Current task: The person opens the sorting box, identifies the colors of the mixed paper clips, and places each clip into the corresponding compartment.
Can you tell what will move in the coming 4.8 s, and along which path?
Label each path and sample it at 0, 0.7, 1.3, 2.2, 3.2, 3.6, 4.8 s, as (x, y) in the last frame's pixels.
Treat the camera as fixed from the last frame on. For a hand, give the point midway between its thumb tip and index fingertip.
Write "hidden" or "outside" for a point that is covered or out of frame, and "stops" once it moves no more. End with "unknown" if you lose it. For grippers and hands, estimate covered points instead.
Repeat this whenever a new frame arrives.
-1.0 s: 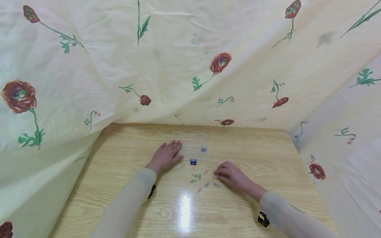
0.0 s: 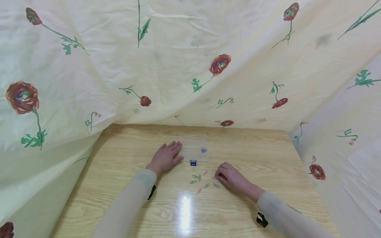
pink paper clip: (214, 178) (214, 178) (213, 178) (197, 148) (196, 152) stops
right hand: (221, 178) (221, 179) (220, 178) (205, 148) (217, 168) (220, 178) (221, 190)

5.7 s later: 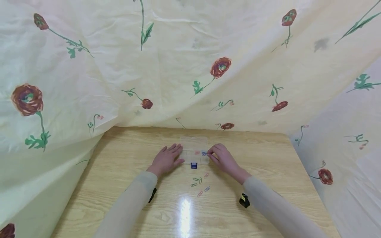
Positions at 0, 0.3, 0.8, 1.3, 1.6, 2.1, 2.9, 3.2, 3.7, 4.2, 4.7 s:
right hand: (214, 155) (211, 151) (212, 153) (214, 162) (214, 169) (212, 176) stops

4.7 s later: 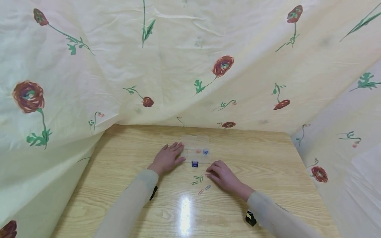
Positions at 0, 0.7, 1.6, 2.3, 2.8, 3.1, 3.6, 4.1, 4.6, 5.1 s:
pink paper clip: (207, 174) (207, 172) (198, 149) hidden hidden hidden hidden hidden hidden hidden
blue paper clip: (208, 187) (208, 187) (208, 187) (208, 187) (208, 187) (208, 187) (208, 187) (207, 187) (208, 183) (208, 155)
right hand: (213, 174) (213, 171) (205, 150) (215, 163) (217, 176) (216, 182) (215, 184) (213, 186) (214, 182) (216, 156)

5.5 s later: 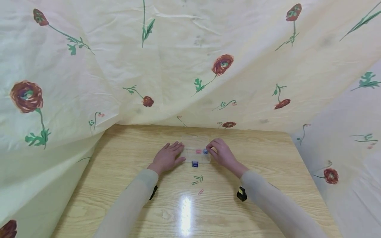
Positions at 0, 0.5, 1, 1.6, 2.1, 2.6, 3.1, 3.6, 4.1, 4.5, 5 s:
green paper clip: (201, 178) (201, 178) (201, 178) (201, 178) (201, 178) (201, 179) (201, 181) (202, 164) (195, 149) (191, 149) (190, 151)
right hand: (213, 150) (213, 150) (211, 162) (208, 175) (208, 177) (207, 179) (208, 180) (210, 164) (203, 151) (199, 148) (201, 151)

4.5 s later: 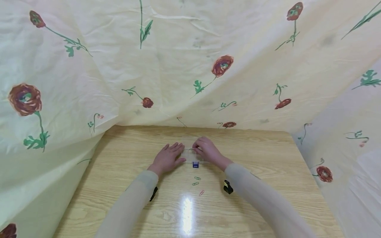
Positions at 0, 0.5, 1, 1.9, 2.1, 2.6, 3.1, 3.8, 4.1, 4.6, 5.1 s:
green paper clip: (197, 178) (197, 178) (197, 178) (197, 178) (197, 178) (197, 179) (197, 169) (192, 150) (192, 150) (193, 152) hidden
right hand: (199, 149) (201, 152) (206, 166) (204, 178) (204, 178) (204, 180) (204, 170) (200, 151) (199, 151) (200, 151) (204, 161)

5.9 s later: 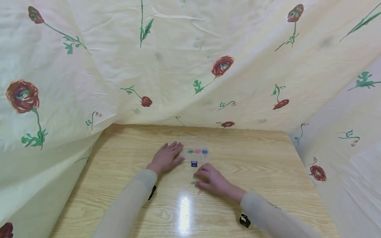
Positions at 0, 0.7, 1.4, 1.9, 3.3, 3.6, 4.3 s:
green paper clip: (193, 183) (193, 184) (193, 186) (193, 184) (190, 150) (190, 150) hidden
right hand: (201, 181) (200, 185) (200, 186) (200, 183) (198, 150) (199, 150) (206, 168)

